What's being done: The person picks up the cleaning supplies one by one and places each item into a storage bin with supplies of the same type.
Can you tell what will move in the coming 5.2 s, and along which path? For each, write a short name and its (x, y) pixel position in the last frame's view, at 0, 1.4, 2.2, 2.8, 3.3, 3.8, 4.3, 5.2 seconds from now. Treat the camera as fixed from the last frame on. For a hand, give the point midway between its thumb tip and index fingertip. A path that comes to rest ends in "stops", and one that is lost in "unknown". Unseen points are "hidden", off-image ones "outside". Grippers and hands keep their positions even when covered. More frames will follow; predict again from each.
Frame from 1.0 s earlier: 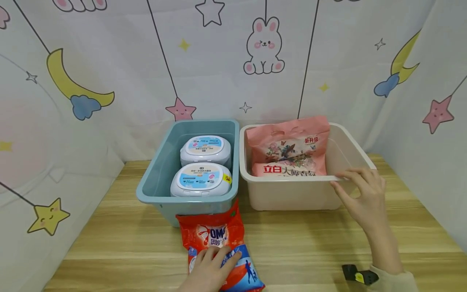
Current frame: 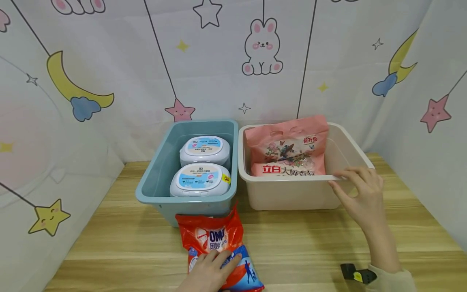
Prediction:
red and blue OMO detergent bag: (218, 253) (222, 259) (234, 259) (244, 257) (254, 254) (262, 251) (270, 249) (279, 243)
left hand: (238, 276) (241, 277) (253, 281) (264, 281) (271, 282) (281, 280) (288, 279) (297, 277)

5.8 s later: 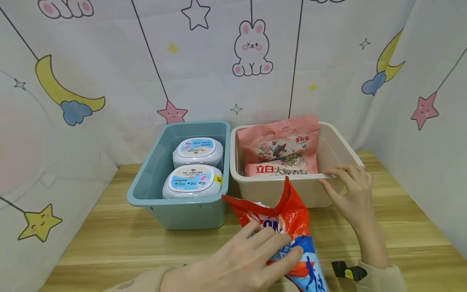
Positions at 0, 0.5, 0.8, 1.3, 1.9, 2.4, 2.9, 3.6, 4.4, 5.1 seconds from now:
red and blue OMO detergent bag: (277, 236) (284, 225) (282, 218) (280, 200) (279, 178) (278, 164) (275, 151) (270, 149) (267, 152) (265, 154)
left hand: (294, 272) (295, 249) (292, 240) (290, 220) (288, 195) (287, 176) (285, 156) (280, 147) (280, 150) (277, 158)

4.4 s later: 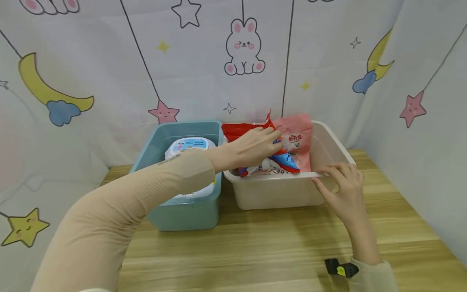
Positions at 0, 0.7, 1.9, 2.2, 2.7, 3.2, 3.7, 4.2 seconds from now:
red and blue OMO detergent bag: (260, 151) (258, 153) (255, 158) (255, 158) (256, 159) stops
left hand: (273, 150) (270, 157) (266, 170) (266, 171) (267, 173) (263, 171) (259, 169) (257, 167)
right hand: (308, 176) (309, 177) (309, 176) (309, 176) (309, 176) (309, 176) (303, 176) (295, 171)

